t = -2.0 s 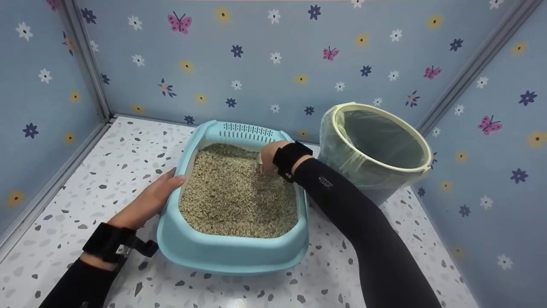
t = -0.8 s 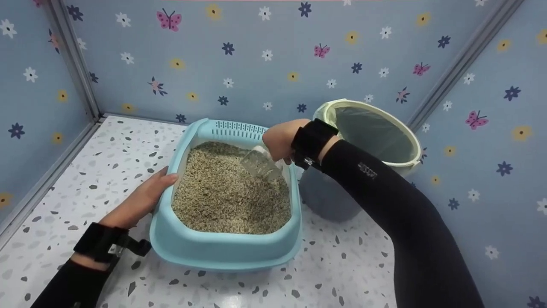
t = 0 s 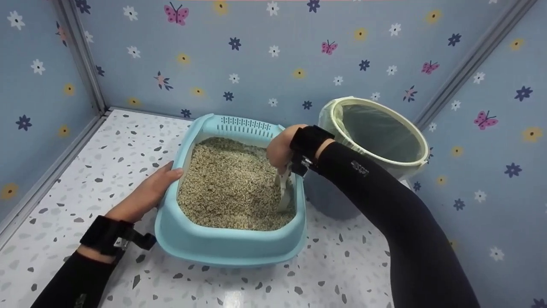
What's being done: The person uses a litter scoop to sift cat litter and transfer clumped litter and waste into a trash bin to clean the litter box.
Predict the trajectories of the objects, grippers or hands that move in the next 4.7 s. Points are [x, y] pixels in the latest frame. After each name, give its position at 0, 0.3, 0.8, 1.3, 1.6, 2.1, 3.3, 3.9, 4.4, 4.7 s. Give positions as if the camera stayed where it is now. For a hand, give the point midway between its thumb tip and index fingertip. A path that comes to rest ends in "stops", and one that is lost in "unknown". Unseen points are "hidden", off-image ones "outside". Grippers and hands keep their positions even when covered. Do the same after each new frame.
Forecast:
beige slotted litter scoop: [283, 188] [282, 192] [276, 196] [276, 197] [274, 203] [254, 201] [218, 201] [206, 188] [205, 180] [208, 171]
right hand: [281, 162] [280, 172] [282, 172] [282, 175] [282, 177] [266, 182] [226, 196] [227, 187] [228, 180] [234, 172]

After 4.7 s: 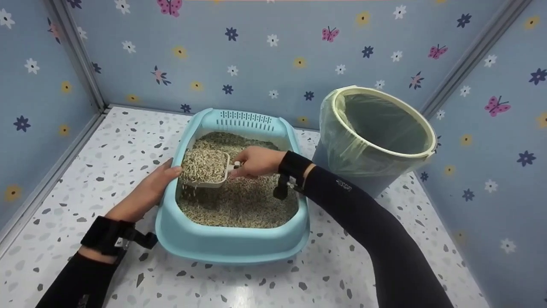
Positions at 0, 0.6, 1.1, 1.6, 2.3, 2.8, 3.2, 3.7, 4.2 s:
beige slotted litter scoop: [208, 168] [224, 148] [243, 151] [257, 160] [260, 158] [260, 158] [261, 158] [267, 162] [255, 168]
right hand: [234, 168] [250, 158] [263, 157] [278, 166] [279, 166] [280, 166] [279, 166] [285, 167] [280, 171]

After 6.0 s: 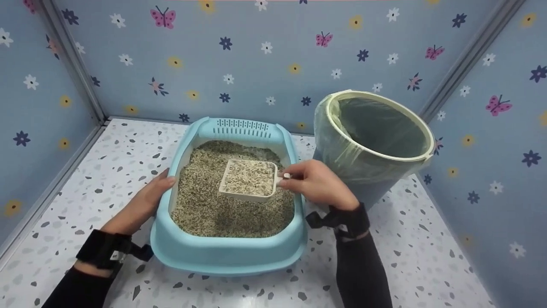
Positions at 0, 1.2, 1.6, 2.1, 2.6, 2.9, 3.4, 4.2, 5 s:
beige slotted litter scoop: hidden [256, 179] [264, 177] [254, 182] [252, 184] [255, 181] [255, 182] [265, 180] [248, 186]

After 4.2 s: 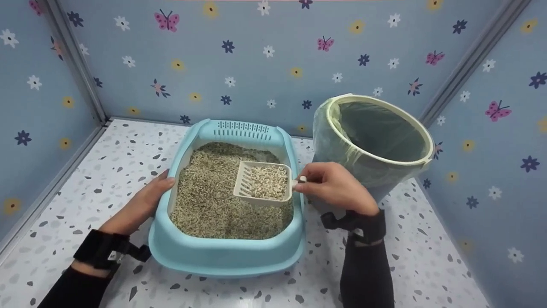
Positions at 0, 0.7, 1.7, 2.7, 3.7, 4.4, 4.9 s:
beige slotted litter scoop: [265, 182] [248, 188] [261, 186] [251, 187] [258, 185] [263, 167] [297, 133]
right hand: [284, 184] [279, 187] [281, 186] [279, 188] [281, 187] [291, 173] [324, 145]

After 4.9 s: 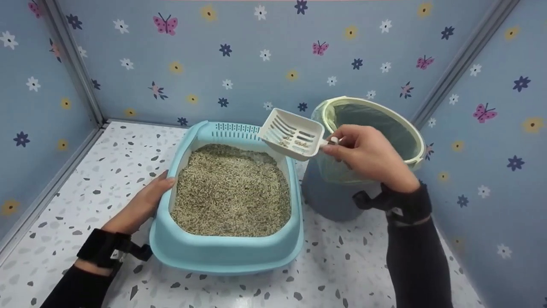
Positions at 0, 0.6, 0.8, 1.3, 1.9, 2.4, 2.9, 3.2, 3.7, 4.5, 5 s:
beige slotted litter scoop: [293, 134] [356, 105] [367, 106] [372, 110] [374, 112] [370, 117] [368, 115] [362, 111] [328, 99] [252, 136] [240, 163]
right hand: [319, 146] [374, 121] [382, 123] [391, 122] [402, 122] [400, 126] [398, 126] [393, 123] [358, 116] [275, 148] [258, 168]

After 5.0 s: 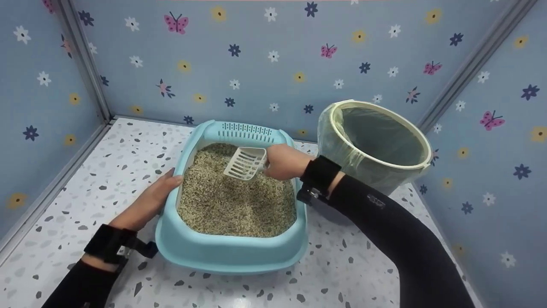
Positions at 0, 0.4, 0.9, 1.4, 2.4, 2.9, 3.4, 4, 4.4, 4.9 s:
beige slotted litter scoop: [246, 163] [243, 172] [239, 172] [246, 177] stops
left hand: [176, 165] [177, 165] [176, 164] [176, 164] [176, 166] [176, 177] [175, 174] [165, 189] [169, 192] [161, 189]
right hand: [265, 169] [263, 177] [256, 182] [261, 170] [297, 179] [295, 180] [293, 189] stops

